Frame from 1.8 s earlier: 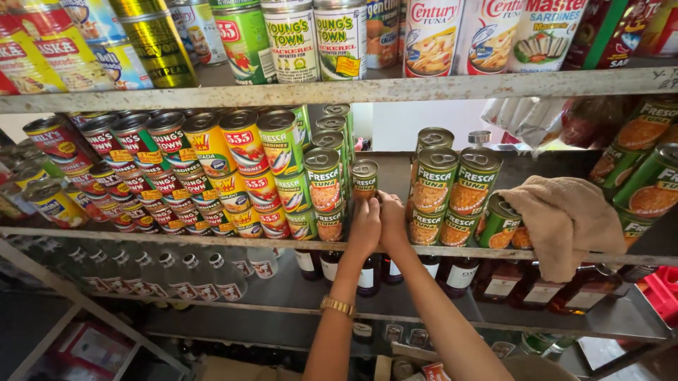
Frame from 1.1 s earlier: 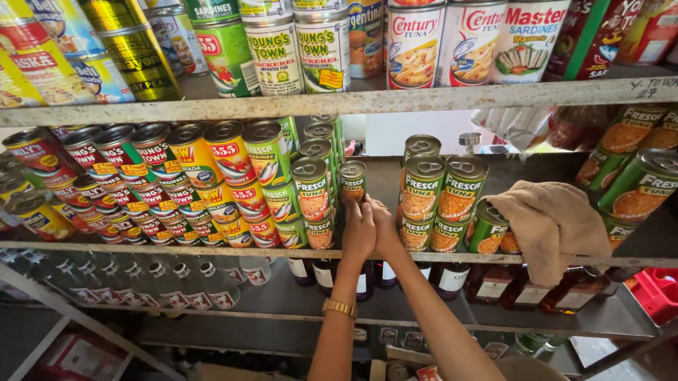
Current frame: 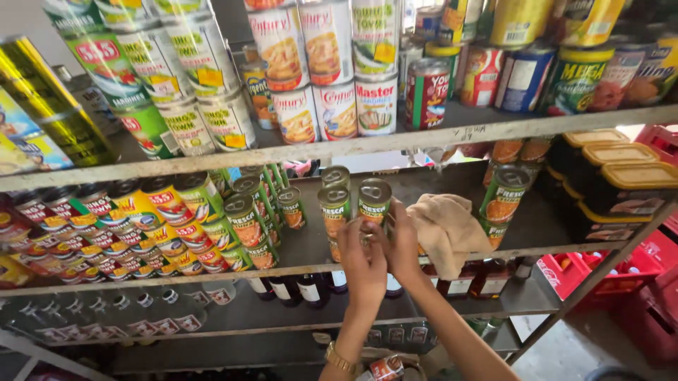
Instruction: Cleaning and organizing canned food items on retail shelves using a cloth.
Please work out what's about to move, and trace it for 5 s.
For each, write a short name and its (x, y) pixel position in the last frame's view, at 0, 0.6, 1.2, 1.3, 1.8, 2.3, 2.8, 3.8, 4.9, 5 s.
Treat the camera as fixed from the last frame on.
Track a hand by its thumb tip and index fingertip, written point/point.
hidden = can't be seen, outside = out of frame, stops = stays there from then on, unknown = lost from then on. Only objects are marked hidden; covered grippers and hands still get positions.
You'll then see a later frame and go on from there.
green Fresca tuna can: (374, 206) (390, 260) (379, 328) (367, 335) (352, 369) outside outside (346, 370) outside outside
beige cloth: (447, 230) (426, 224) (377, 295) (377, 306) (376, 344) (399, 364) (430, 377) outside (252, 370) (255, 366)
left hand: (369, 239)/(360, 212) (418, 250)/(397, 236) (409, 337)/(381, 291) (393, 343)/(375, 310) outside/(352, 345) outside/(366, 366) outside/(388, 365) (325, 365)/(346, 365) outside outside
right hand: (371, 223)/(383, 196) (439, 219)/(427, 195) (399, 322)/(397, 306) (394, 350)/(388, 339) outside outside outside/(400, 380) outside outside outside

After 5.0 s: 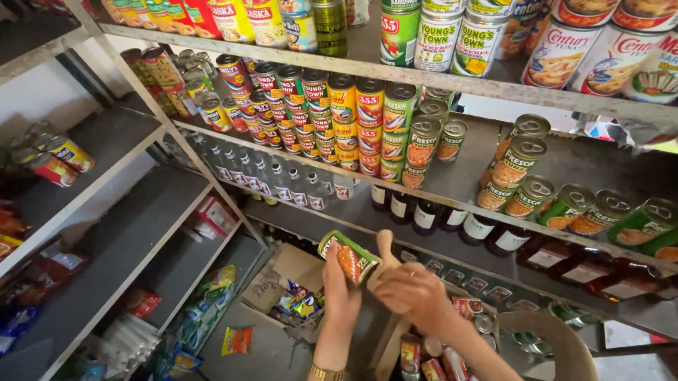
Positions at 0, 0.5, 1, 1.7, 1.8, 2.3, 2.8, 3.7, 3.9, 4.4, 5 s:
green Fresca tuna can: (349, 257) hidden hidden (415, 273) (438, 279) (541, 342) (535, 352) (496, 331) (516, 351) (509, 349) (512, 339)
beige cloth: (386, 260) (354, 228) (378, 237) (430, 256) (444, 267) (532, 371) (528, 377) (536, 308) (523, 345) (518, 330) (518, 324)
left hand: (330, 244)/(348, 244) (344, 253)/(348, 232) (340, 249)/(360, 238) (422, 255)/(426, 254) (440, 256)/(446, 249) (546, 319)/(552, 325) (536, 327)/(546, 328) (490, 299)/(511, 313) (512, 309)/(529, 325) (503, 304)/(523, 325) (533, 323)/(532, 320)
right hand: (386, 296)/(383, 289) (341, 260)/(336, 233) (351, 298)/(342, 257) (439, 266)/(454, 236) (469, 270)/(477, 241) (603, 343)/(601, 312) (601, 357)/(597, 325) (556, 347)/(582, 315) (584, 327)/(571, 298) (574, 330)/(579, 300) (583, 325)/(586, 294)

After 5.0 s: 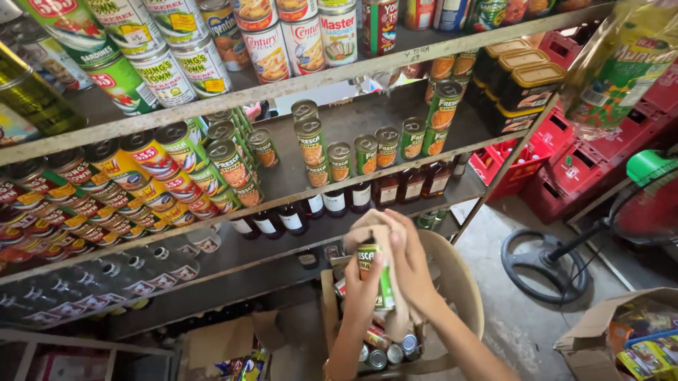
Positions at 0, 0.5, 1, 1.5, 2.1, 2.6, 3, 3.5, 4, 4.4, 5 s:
green Fresca tuna can: (374, 275) (380, 269) (378, 270) (377, 263) (354, 212) (305, 200) (272, 168) (247, 132) (246, 133) (247, 135) (263, 132)
beige cloth: (388, 256) (397, 246) (406, 263) (404, 261) (399, 174) (375, 148) stops
left hand: (377, 254)/(379, 252) (402, 277)/(380, 247) (400, 282)/(381, 248) (398, 272)/(376, 239) (357, 206)/(347, 200) (320, 205)/(297, 186) (284, 187)/(260, 174) (253, 168)/(249, 154) (251, 167)/(247, 151) (250, 171)/(249, 154) (419, 145)/(418, 136)
right hand: (392, 236)/(384, 214) (395, 254)/(389, 236) (393, 253)/(385, 235) (390, 250)/(381, 236) (400, 163)/(417, 134) (343, 207)/(333, 189) (273, 187)/(283, 160) (247, 150)/(255, 128) (247, 151)/(253, 133) (257, 156)/(260, 139) (448, 133)/(446, 123)

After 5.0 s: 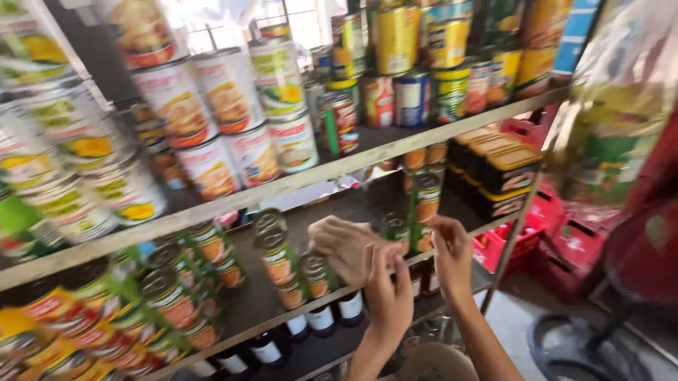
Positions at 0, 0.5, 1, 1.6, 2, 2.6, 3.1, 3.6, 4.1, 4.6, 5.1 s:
green Fresca tuna can: (426, 198) (416, 196) (341, 333) outside outside outside outside outside outside outside (361, 372)
beige cloth: (347, 247) (347, 247) (346, 259) (373, 380) outside outside outside outside outside outside outside
left hand: (397, 257)/(394, 246) (430, 194)/(403, 177) (357, 329)/(339, 319) outside outside outside outside outside outside outside outside/(368, 376)
right hand: (431, 232)/(426, 221) (432, 202)/(434, 182) (355, 269)/(352, 242) outside outside outside outside outside outside outside outside

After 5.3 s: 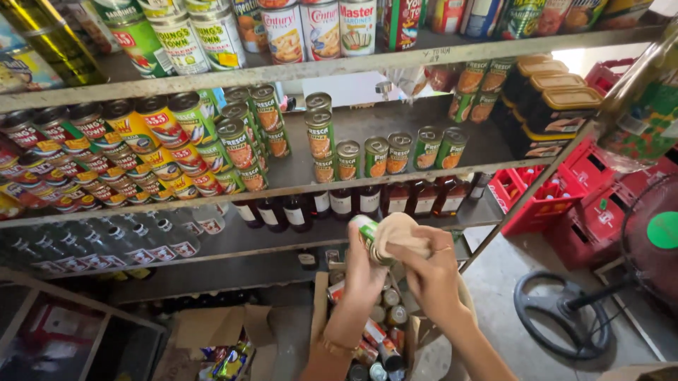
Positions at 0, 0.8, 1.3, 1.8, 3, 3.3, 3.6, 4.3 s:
green Fresca tuna can: (370, 237) (347, 254) (385, 288) (384, 294) (381, 261) (362, 237) (381, 273) (380, 270)
beige cloth: (400, 238) (405, 255) (384, 243) (384, 246) (397, 228) (378, 248) (391, 239) (386, 240)
left hand: (351, 228)/(380, 223) (369, 259)/(346, 239) (355, 264)/(387, 256) (374, 264)/(359, 240) (372, 243)/(381, 238) (354, 238)/(363, 233) (375, 258)/(366, 239) (366, 245)/(378, 243)
right hand: (413, 267)/(396, 247) (414, 266)/(403, 246) (393, 245)/(382, 234) (383, 263)/(376, 238) (398, 250)/(405, 216) (390, 269)/(391, 237) (397, 254)/(399, 225) (396, 249)/(387, 228)

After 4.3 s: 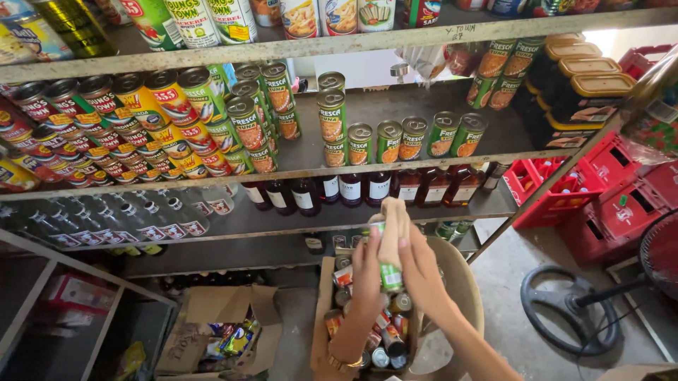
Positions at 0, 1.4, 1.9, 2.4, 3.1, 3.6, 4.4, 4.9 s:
green Fresca tuna can: (386, 259) (366, 239) (373, 242) (388, 253) (381, 247) (383, 250) (372, 249) (368, 237)
beige cloth: (393, 230) (390, 243) (389, 238) (402, 211) (416, 261) (418, 257) (422, 232) (406, 235)
left hand: (372, 234)/(385, 232) (345, 229)/(363, 227) (353, 222)/(364, 223) (400, 244)/(391, 223) (404, 265)/(385, 230) (402, 263)/(386, 232) (352, 228)/(370, 229) (357, 230)/(367, 222)
right hand: (403, 240)/(395, 217) (395, 263)/(401, 225) (404, 246)/(396, 222) (415, 225)/(412, 199) (425, 264)/(405, 241) (422, 254)/(407, 239) (421, 232)/(414, 215) (402, 257)/(387, 239)

